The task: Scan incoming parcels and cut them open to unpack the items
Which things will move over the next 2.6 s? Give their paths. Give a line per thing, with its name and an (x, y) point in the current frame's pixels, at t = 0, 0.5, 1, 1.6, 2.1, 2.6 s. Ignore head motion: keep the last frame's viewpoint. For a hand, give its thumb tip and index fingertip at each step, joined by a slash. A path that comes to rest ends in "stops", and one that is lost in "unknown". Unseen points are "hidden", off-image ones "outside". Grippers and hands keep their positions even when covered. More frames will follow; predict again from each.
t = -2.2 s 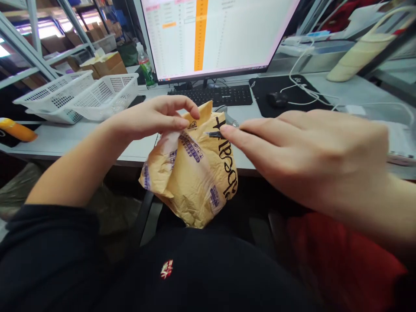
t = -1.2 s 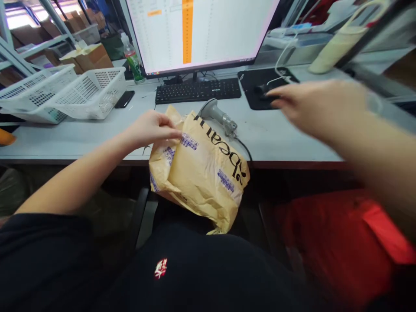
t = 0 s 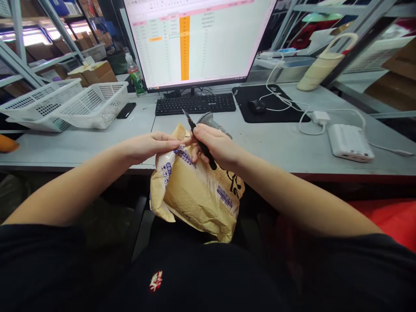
taped yellow mailer bag: (195, 189) (192, 195) (190, 195) (185, 194) (186, 192) (177, 191)
black utility knife: (202, 143) (190, 146) (191, 153) (202, 161) (208, 151) (264, 115)
left hand: (187, 150)/(186, 157) (168, 171)/(175, 166) unknown
right hand: (186, 129)/(193, 139) (185, 149)/(192, 154) (192, 159)/(192, 160) (216, 164)/(190, 162) (215, 157)/(211, 167) (284, 121)/(271, 121)

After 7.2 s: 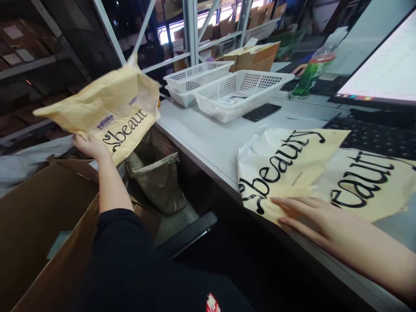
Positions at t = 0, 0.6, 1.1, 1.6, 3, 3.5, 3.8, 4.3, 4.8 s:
white and yellow zip bag: (286, 169) (297, 171) (274, 143) (247, 83) (234, 140) stops
white and yellow zip bag: (370, 184) (370, 184) (322, 178) (306, 163) (354, 227) (413, 249) (390, 251) (372, 258) (402, 266)
left hand: (95, 136)/(90, 125) (236, 188)/(256, 154) (243, 120)/(241, 123) (246, 51)/(240, 53) (413, 213)/(402, 208) outside outside/(401, 175) outside outside
right hand: (280, 216)/(270, 205) (321, 214)/(312, 215) (348, 210)/(332, 184) outside/(403, 147) (296, 240)/(305, 213) (280, 253)/(299, 225) (292, 265)/(301, 232) outside unknown

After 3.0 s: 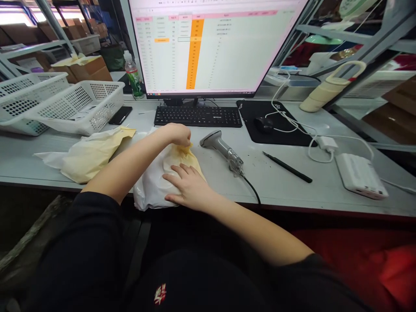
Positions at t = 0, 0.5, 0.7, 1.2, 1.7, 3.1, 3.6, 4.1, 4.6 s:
gray barcode scanner: (222, 149) (222, 149) (222, 149) (222, 147) (226, 137) (231, 154) (178, 158) (196, 169) (237, 153)
white and yellow zip bag: (91, 154) (91, 154) (91, 154) (91, 154) (91, 154) (100, 148) (106, 159) (109, 159) (115, 161)
white and yellow zip bag: (166, 175) (174, 174) (169, 181) (176, 185) (177, 184) (150, 182) stops
left hand: (189, 147)/(187, 146) (187, 127)/(186, 126) (185, 129)/(181, 131) (183, 124)/(183, 126) (186, 124)/(188, 124) (101, 125)/(102, 128) (107, 109)/(108, 113) (111, 104)/(112, 108) (113, 102)/(113, 103)
right hand: (165, 198)/(163, 176) (162, 214)/(162, 187) (166, 217)/(163, 192) (218, 150)/(219, 135) (222, 147)/(218, 117) (221, 157)/(220, 140) (178, 172)/(173, 143) (196, 184)/(190, 149) (233, 153)/(239, 140)

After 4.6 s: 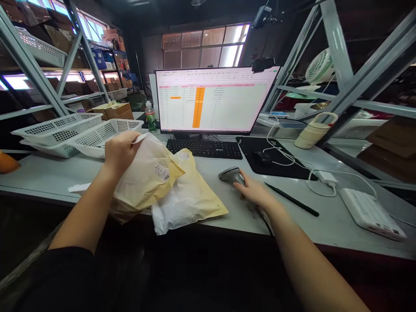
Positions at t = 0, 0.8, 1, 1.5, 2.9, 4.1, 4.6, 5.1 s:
white and yellow zip bag: (143, 178) (177, 202) (178, 201) (174, 197) (196, 187) (180, 183) (183, 215) (171, 192)
left hand: (142, 137)/(141, 137) (194, 203)/(195, 182) (192, 197)/(193, 180) (191, 187)/(188, 172) (154, 182)/(151, 176) (183, 214)/(185, 192) (134, 180)/(134, 187) (96, 147)/(96, 158)
right hand: (235, 182)/(239, 170) (212, 181)/(212, 186) (211, 184)/(207, 177) (204, 194)/(199, 179) (279, 175)/(278, 170) (145, 157)/(146, 157) (135, 184)/(139, 184) (221, 163)/(218, 162)

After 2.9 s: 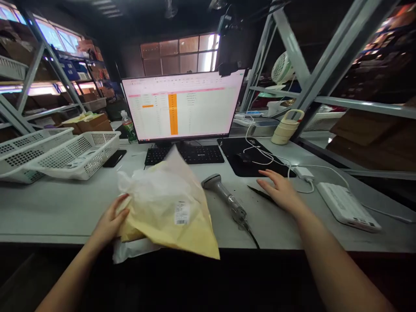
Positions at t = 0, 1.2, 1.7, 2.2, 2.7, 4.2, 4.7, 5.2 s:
white and yellow zip bag: (170, 206) (156, 203) (128, 277) (120, 230) (122, 263) outside outside outside
left hand: (126, 205)/(126, 195) (160, 239)/(159, 213) (75, 221)/(79, 229) (24, 182)/(35, 192) (48, 218)/(66, 218) outside outside outside
right hand: (258, 177)/(257, 171) (116, 175)/(119, 174) (64, 235)/(80, 227) (189, 180)/(187, 178) (141, 235)/(127, 226) (132, 295)/(120, 296) (160, 291)/(154, 281) (159, 300)/(155, 309)

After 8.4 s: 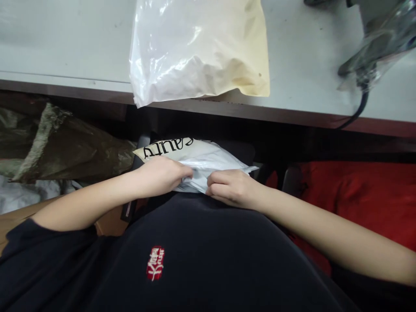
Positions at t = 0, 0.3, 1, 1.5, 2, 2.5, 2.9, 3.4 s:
white and yellow zip bag: (195, 162) (190, 158) (175, 150) (181, 150) (182, 149) (198, 148) (199, 154) (195, 145)
left hand: (180, 177)/(185, 180) (174, 187)/(173, 191) (165, 158)/(169, 134) (171, 156)/(190, 145) (183, 154)/(191, 152) (188, 151)/(179, 158) (185, 150)/(184, 155) (171, 134)/(184, 143)
right hand: (209, 189)/(212, 196) (202, 166)/(193, 163) (182, 142)/(176, 140) (199, 160)/(193, 149) (198, 167)/(194, 158) (200, 164)/(191, 158) (209, 154)/(197, 150) (208, 147)/(196, 142)

